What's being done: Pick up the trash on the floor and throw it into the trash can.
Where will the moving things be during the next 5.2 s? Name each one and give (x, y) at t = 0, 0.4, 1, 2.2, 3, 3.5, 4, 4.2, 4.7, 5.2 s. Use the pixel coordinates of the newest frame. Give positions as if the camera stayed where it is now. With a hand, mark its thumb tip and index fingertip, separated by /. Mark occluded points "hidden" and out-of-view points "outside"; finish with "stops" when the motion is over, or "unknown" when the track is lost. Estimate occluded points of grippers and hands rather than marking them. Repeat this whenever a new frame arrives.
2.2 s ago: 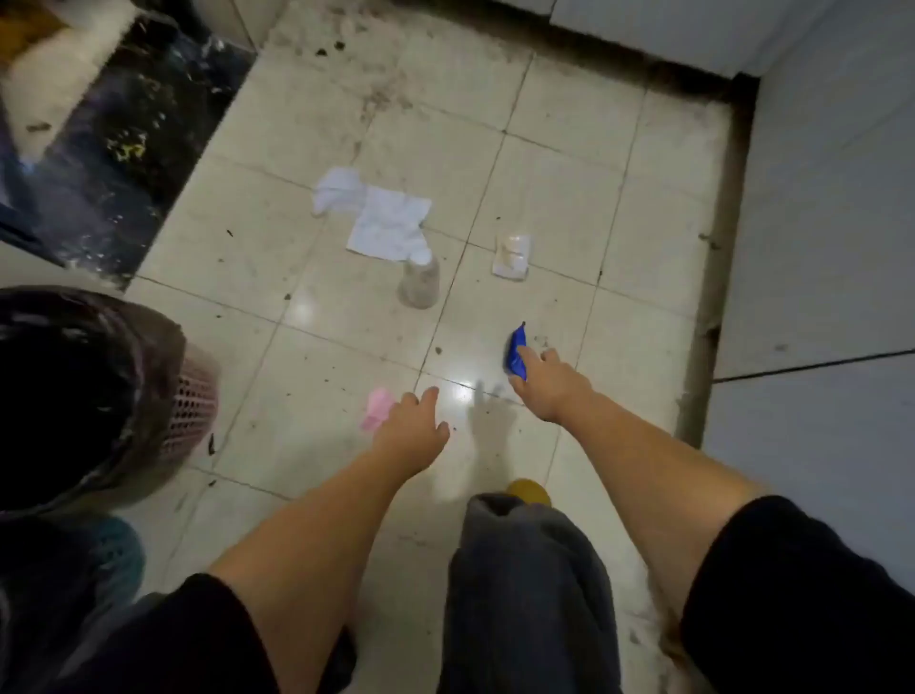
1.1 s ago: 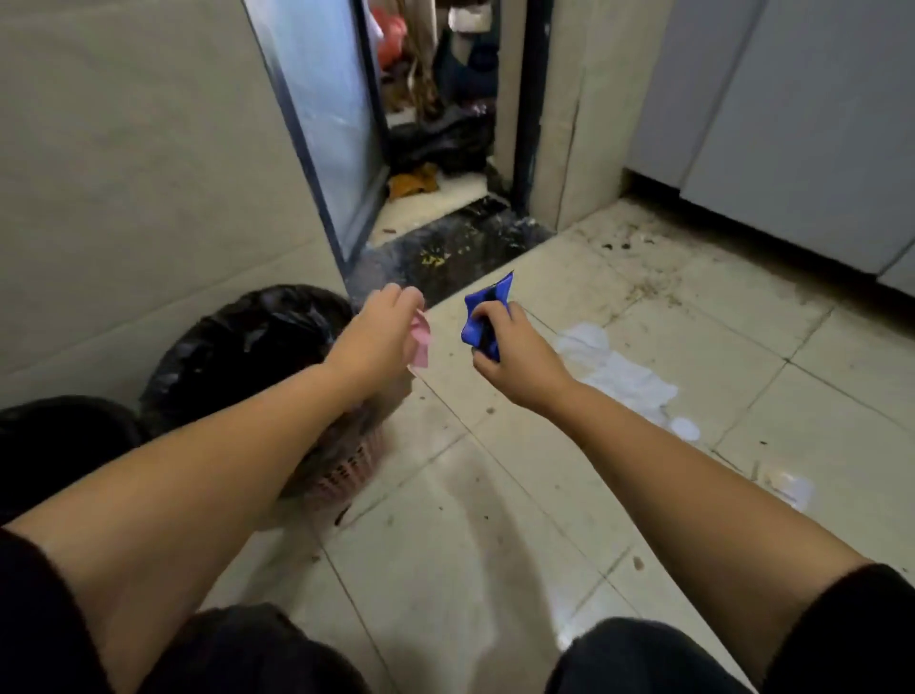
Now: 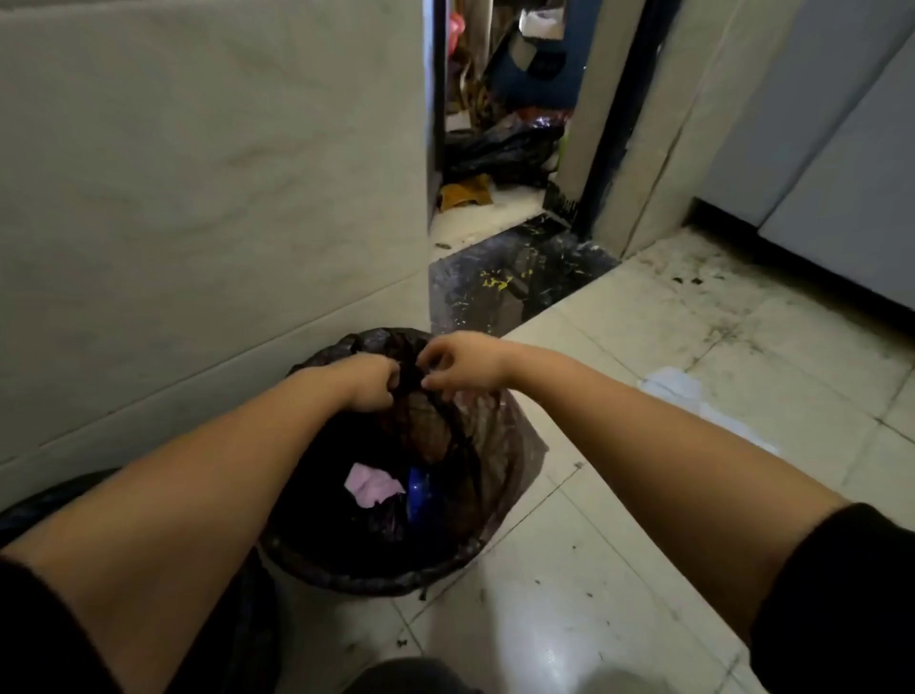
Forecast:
clear bottle with white cap: (800, 539) (800, 539) (815, 555) (251, 394) (149, 644) (156, 682) stops
small white and yellow packet: outside outside (909, 583) (388, 436) hidden hidden (432, 532) hidden hidden hidden
large white tissue: (736, 426) (736, 426) (736, 426) (736, 426) (736, 426) (736, 426) (736, 426) (736, 426) (736, 426) (725, 476)
left hand: (389, 396)/(394, 386) (753, 424)/(740, 408) (862, 550)/(832, 515) (218, 406)/(142, 404) outside/(76, 669) (127, 657)/(98, 628) (546, 332)/(534, 325) (671, 315)/(663, 296) (736, 445)/(723, 426) (699, 488)/(698, 470)
right hand: (425, 380)/(423, 360) (774, 398)/(752, 393) (901, 604)/(881, 574) (393, 454)/(386, 445) (222, 533)/(162, 473) (207, 524)/(162, 473) (636, 322)/(612, 306) (792, 308)/(761, 302) (729, 391)/(712, 381) (676, 406)/(669, 403)

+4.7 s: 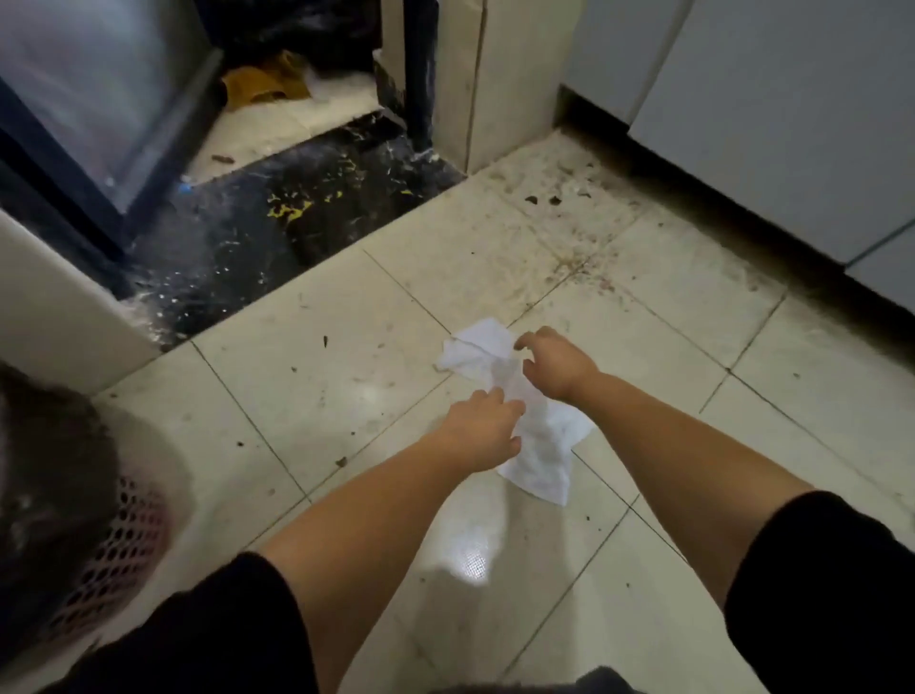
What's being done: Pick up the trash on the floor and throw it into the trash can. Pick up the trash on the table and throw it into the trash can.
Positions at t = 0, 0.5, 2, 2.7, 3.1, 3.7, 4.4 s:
large white tissue: (543, 444) (529, 458) outside hidden hidden hidden hidden
small white tissue: (479, 351) (470, 359) outside outside stops
left hand: (518, 434)/(515, 406) (493, 479)/(501, 453) outside unknown
right hand: (528, 359)/(517, 343) (488, 372)/(487, 366) outside unknown

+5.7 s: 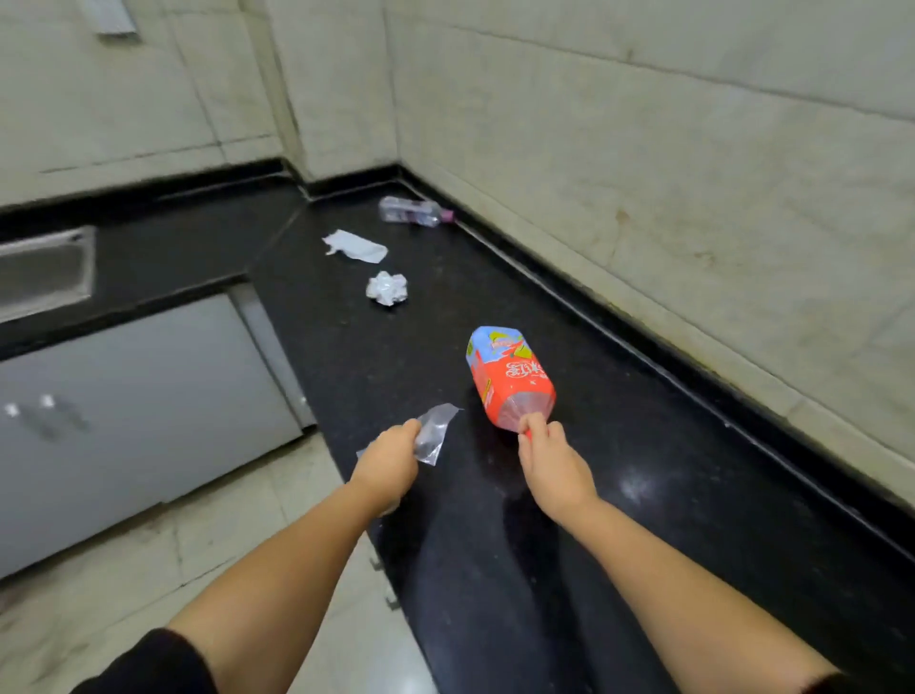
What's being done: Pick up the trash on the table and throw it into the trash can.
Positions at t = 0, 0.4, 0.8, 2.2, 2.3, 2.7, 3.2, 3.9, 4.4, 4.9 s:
clear plastic bag: (426, 434) outside hidden outside outside outside outside outside hidden hidden
bottle with red and blue label: (509, 376) (12, 609) outside hidden hidden outside hidden hidden hidden hidden
left hand: (399, 453)/(412, 450) outside unknown
right hand: (536, 432)/(524, 432) (105, 646)/(145, 616) outside outside outside outside unknown

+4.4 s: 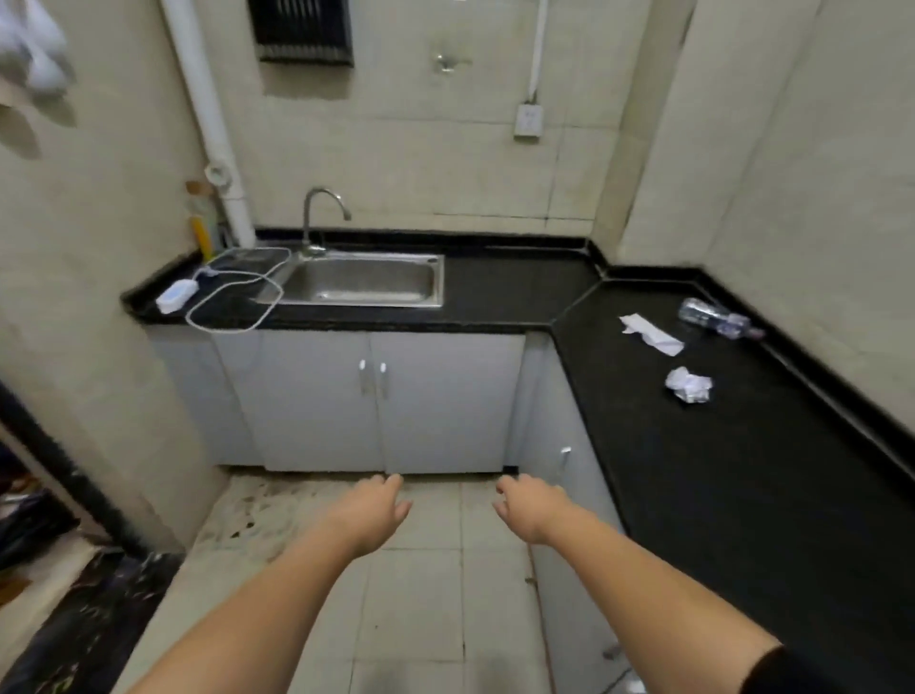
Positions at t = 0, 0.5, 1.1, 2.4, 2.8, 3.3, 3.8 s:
crumpled foil ball: (689, 385) (689, 385) (684, 380) (743, 360) (728, 359) (634, 349) (413, 364)
white paper strip: (652, 333) (652, 333) (652, 333) (638, 319) (639, 311) (571, 314) (317, 371)
clear bottle with pink cap: (718, 319) (718, 319) (718, 319) (717, 325) (717, 315) (607, 306) (362, 347)
left hand: (408, 500)/(396, 483) (555, 387)/(546, 381) (635, 341)/(635, 338) (646, 331)/(657, 334) (651, 320)/(662, 324) (562, 320)/(570, 318) (307, 378)/(315, 374)
right hand: (498, 495)/(505, 488) (629, 407)/(638, 412) (680, 375)/(695, 362) (731, 334)/(755, 339) (737, 330)/(747, 334) (636, 319)/(640, 323) (401, 342)/(398, 338)

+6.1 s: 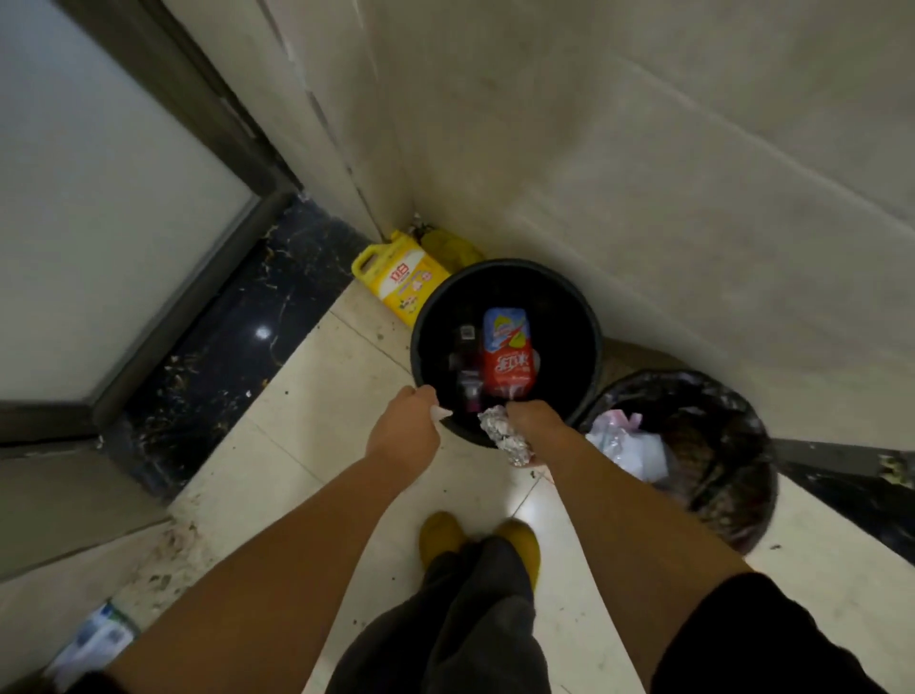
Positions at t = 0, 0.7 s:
crumpled foil ball: (506, 435) (657, 459)
white paper strip: (439, 414) (621, 432)
left hand: (417, 422)/(435, 426) (618, 442)/(609, 425)
right hand: (502, 408)/(503, 421) (682, 459)/(680, 470)

